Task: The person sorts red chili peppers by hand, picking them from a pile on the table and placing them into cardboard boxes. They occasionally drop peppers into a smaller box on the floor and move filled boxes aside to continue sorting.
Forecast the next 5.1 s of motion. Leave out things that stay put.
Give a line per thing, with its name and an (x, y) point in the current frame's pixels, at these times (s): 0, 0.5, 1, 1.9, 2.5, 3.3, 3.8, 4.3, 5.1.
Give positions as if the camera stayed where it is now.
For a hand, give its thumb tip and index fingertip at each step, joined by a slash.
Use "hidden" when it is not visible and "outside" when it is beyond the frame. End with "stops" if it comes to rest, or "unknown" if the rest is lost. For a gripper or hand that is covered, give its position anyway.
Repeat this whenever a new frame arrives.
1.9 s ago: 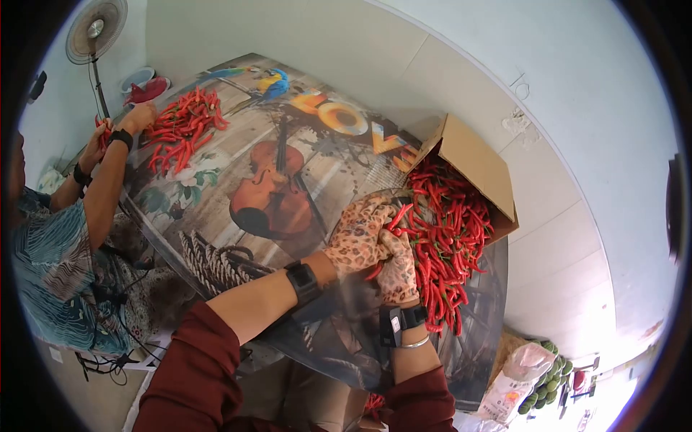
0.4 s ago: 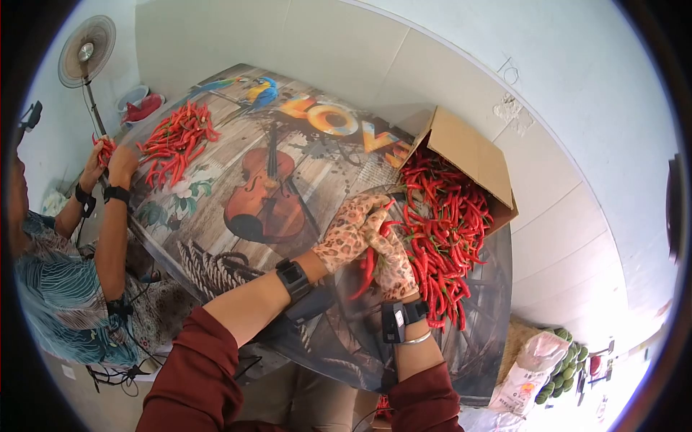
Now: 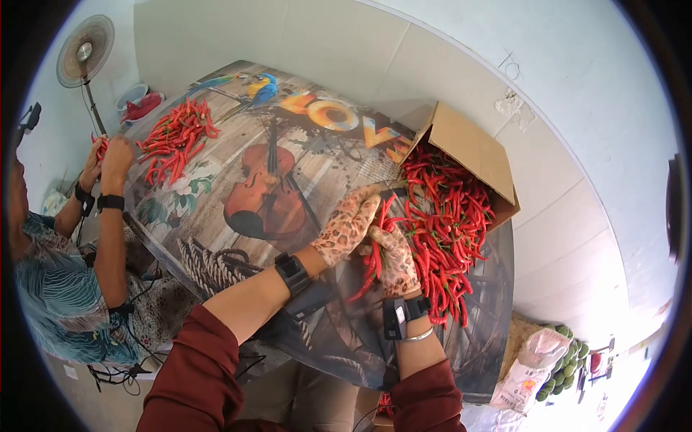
handful of red chili peppers: (377, 243) (417, 230) (354, 279) (408, 245) (403, 246) (390, 226) (408, 230) (465, 325) (434, 417)
left hand: (372, 206)/(377, 192) (372, 203)/(379, 195) (372, 203)/(379, 200) (409, 277)/(413, 209) (376, 211)/(392, 215) (371, 220)/(377, 210) (365, 194)/(384, 211) (359, 213)/(368, 198) (363, 202)/(371, 198)
right hand: (374, 229)/(371, 215) (404, 240)/(410, 212) (369, 287)/(362, 267) (415, 229)/(407, 221) (429, 224)/(422, 223) (377, 238)/(377, 233) (403, 226)/(399, 227) (466, 324)/(458, 312) (427, 417)/(426, 419)

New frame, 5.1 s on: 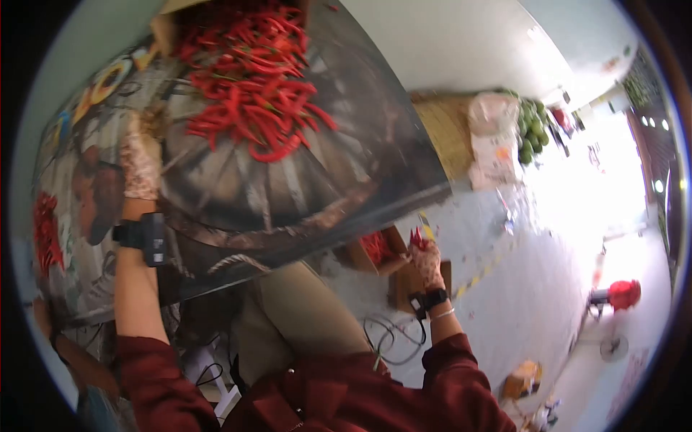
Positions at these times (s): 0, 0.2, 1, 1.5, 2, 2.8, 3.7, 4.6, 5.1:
handful of red chili peppers: (417, 240) (400, 255) hidden hidden hidden hidden hidden hidden hidden
handful of red chili peppers: hidden hidden hidden hidden hidden (202, 123) (192, 126) (189, 132) (158, 121)
single red chili pepper: hidden hidden hidden (236, 176) (153, 107) (187, 344) (194, 345) (191, 344) (184, 339)
left hand: (142, 119)/(151, 107) (138, 118)/(152, 109) (131, 113)/(154, 105) (142, 110)/(161, 105) (133, 113)/(154, 107) (188, 143)/(198, 105) (174, 137)/(174, 115) (193, 141)/(186, 118) (168, 126)/(162, 120)
right hand: (410, 244)/(412, 245) (398, 245)/(404, 242) (310, 200)/(296, 191) (252, 178)/(239, 163) (159, 111)/(156, 104) (196, 354)/(202, 351) (197, 357)/(210, 355) (196, 356)/(207, 356) (188, 352)/(201, 358)

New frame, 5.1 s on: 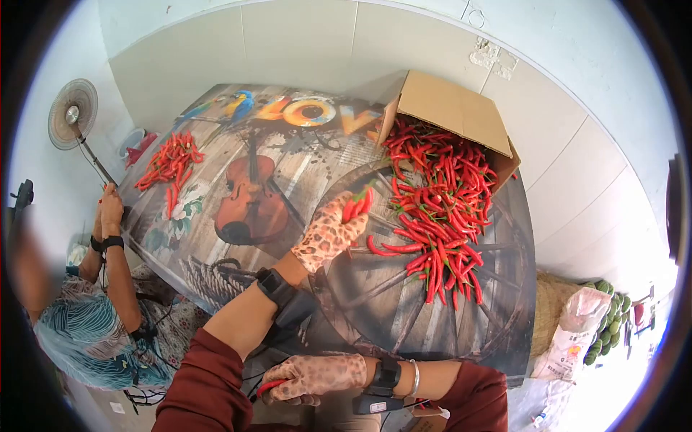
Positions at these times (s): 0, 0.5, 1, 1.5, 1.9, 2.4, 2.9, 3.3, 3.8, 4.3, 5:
handful of red chili peppers: (357, 206) (338, 192) (357, 248) (381, 257) (377, 260) (404, 256) (406, 258) (400, 248) (350, 199) (363, 201) (402, 230)
single red chili pepper: (272, 384) (272, 384) (272, 386) (274, 386) (275, 386) (275, 388) (274, 387) (275, 386) (293, 346) (383, 243) hidden
left hand: (364, 220)/(360, 207) (348, 206)/(348, 195) (343, 257)/(350, 233) (364, 263)/(381, 237) (364, 261)/(379, 246) (395, 261)/(404, 238) (399, 267)/(406, 239) (393, 261)/(394, 241) (358, 209)/(360, 211) (372, 211)/(371, 205) (395, 252)/(397, 216)
right hand: (273, 398)/(271, 402) (274, 396)/(272, 402) (275, 396)/(280, 403) (279, 399)/(277, 404) (279, 400)/(278, 405) (281, 403)/(279, 404) (280, 401)/(279, 405) (278, 399)/(277, 405) (300, 358)/(284, 355) (393, 232)/(389, 210) (397, 228)/(385, 218)

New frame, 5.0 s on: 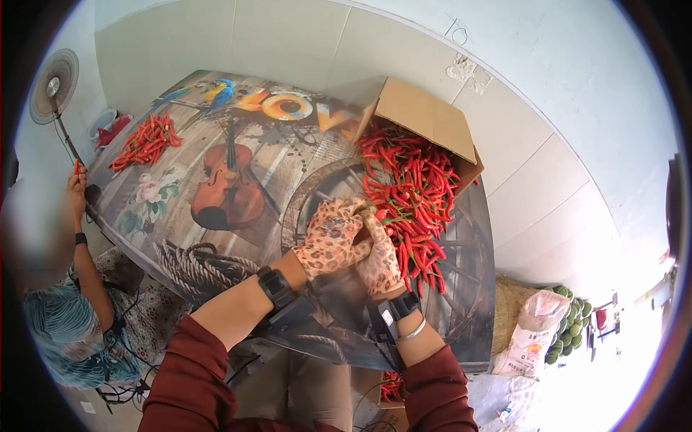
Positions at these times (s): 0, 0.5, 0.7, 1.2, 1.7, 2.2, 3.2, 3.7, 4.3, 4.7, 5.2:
handful of red chili peppers: (374, 221) (371, 234) (369, 235) (368, 236) (366, 239) (364, 241) (363, 239) (363, 240) (363, 240) (360, 272) (452, 401)
left hand: (367, 241)/(370, 208) (312, 175)/(328, 186) (301, 169)/(321, 184) (303, 168)/(322, 185) (303, 170)/(321, 186) (298, 167)/(315, 192) (301, 166)/(317, 191) (303, 167)/(317, 192) (306, 173)/(314, 194) (300, 183)/(298, 165) (296, 161)/(302, 169)
right hand: (370, 220)/(358, 210) (374, 222)/(371, 222) (374, 222)/(365, 222) (372, 222)/(361, 222) (370, 223)/(359, 224) (370, 223)/(358, 228) (367, 226)/(355, 227) (365, 227)/(356, 220) (364, 229)/(356, 228) (375, 278)/(371, 271) (449, 397)/(454, 388)

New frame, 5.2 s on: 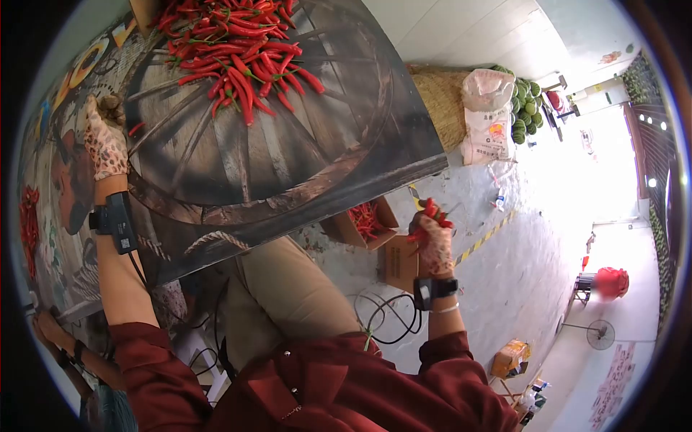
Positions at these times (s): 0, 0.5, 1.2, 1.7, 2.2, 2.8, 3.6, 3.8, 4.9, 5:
handful of red chili peppers: (429, 219) (365, 221) (365, 221) (365, 221) hidden hidden hidden hidden hidden hidden
large pile of red chili peppers: (238, 49) (238, 49) (238, 49) (241, 31) (212, 41) (208, 40) (205, 47) (192, 58) (200, 55) (200, 55)
left hand: (91, 99)/(105, 98) (94, 100)/(104, 96) (93, 95)/(121, 97) (111, 96)/(131, 91) (110, 98)/(130, 97) (139, 96)/(158, 96) (113, 95)/(135, 93) (140, 114)/(138, 105) (134, 104)/(153, 99) (135, 102)/(153, 98)
right hand: (421, 217)/(422, 203) (389, 217)/(397, 208) (329, 150)/(320, 133) (261, 32)/(263, 20) (213, 22)/(212, 18) outside (239, 20)/outside (225, 36)/(231, 10) (268, 14)/outside (266, 21)/(271, 4)

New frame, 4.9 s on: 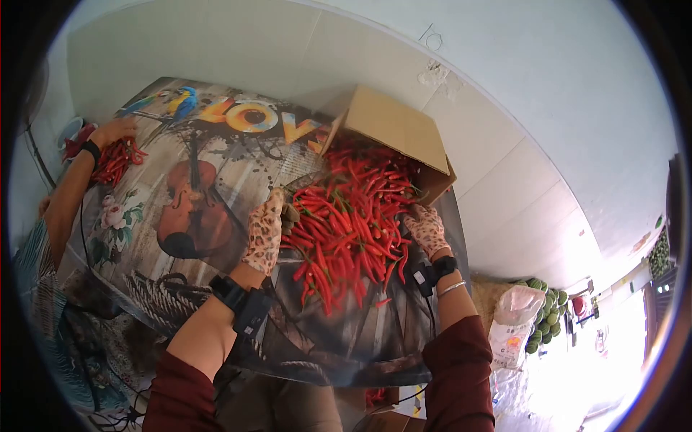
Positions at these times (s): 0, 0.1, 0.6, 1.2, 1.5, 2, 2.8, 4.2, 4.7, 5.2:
small handful of red chili peppers: hidden hidden hidden hidden (424, 253) (407, 261) (404, 228) (427, 270) (444, 269) (416, 253)
left hand: (275, 205)/(289, 213) (277, 204)/(290, 213) (282, 200)/(295, 210) (278, 201)/(293, 207) (286, 198)/(300, 207) (291, 201)/(303, 214) (285, 199)/(298, 213) (282, 196)/(295, 214) (291, 201)/(301, 210) (282, 195)/(297, 211)
right hand: (407, 219)/(417, 206) (405, 225)/(412, 211) (421, 251)/(421, 245) (416, 233)/(421, 224) (420, 264)/(420, 256) (401, 276)/(414, 256) (402, 233)/(409, 222) (419, 277)/(420, 262) (441, 260)/(436, 259) (408, 261)/(422, 249)

